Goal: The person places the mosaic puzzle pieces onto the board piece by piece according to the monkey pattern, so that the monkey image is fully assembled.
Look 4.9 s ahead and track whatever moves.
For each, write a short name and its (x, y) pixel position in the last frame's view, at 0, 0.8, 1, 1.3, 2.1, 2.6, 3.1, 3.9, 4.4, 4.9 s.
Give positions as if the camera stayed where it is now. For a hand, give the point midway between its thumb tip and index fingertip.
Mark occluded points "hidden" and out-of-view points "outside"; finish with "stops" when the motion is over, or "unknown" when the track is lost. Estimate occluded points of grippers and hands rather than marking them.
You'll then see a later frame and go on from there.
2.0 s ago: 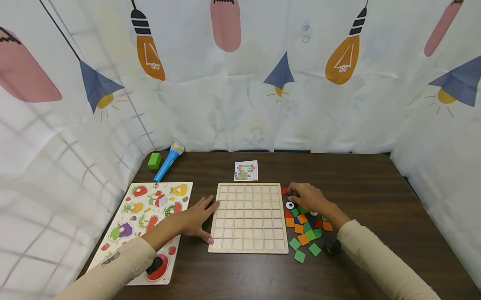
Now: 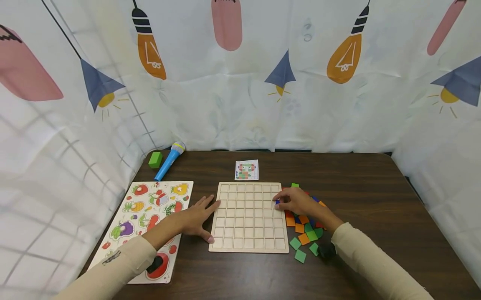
right hand: (267, 206) (272, 206) (271, 207) (269, 206) (269, 206) (272, 203) (283, 194) (278, 192) stops

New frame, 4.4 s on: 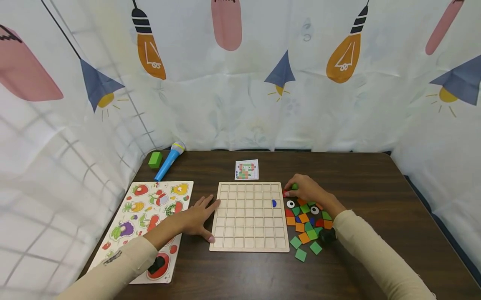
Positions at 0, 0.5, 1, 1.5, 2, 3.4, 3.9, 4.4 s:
red quarter-circle tile: (286, 190) (286, 192) (288, 191) (288, 192) (286, 195) (279, 198) (276, 194) (271, 193)
right hand: (279, 194) (278, 194) (277, 194) (276, 198) (274, 202) (270, 199) (268, 197) (263, 196)

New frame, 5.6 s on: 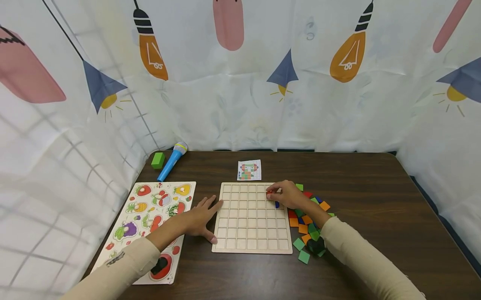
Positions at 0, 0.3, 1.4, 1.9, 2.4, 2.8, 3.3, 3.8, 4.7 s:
right hand: (260, 195) (263, 197) (265, 198) (276, 192) (292, 188) (307, 198) (319, 205) (318, 207) (316, 203)

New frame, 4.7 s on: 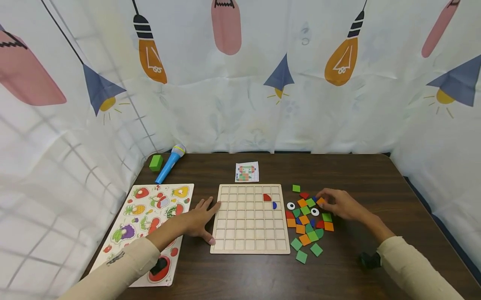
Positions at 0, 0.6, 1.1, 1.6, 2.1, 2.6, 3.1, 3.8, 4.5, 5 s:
orange square tile: (321, 202) (314, 198) (300, 199) (286, 204) (275, 205) (269, 205) stops
right hand: (313, 204) (305, 201) (293, 200) (279, 206) (269, 206) (263, 206) (261, 203) (268, 203) (285, 200) (301, 205)

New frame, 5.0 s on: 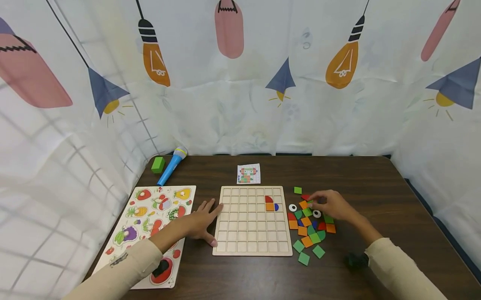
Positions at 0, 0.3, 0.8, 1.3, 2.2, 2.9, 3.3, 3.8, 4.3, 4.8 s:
red quarter-circle tile: (305, 197) (305, 197) (305, 197) (306, 196) (308, 193) (300, 197) (298, 202) (291, 206) (280, 210) (273, 212)
right hand: (303, 206) (305, 199) (300, 198) (299, 198) (297, 198) (288, 203) (287, 209) (281, 210) (271, 216) (264, 217)

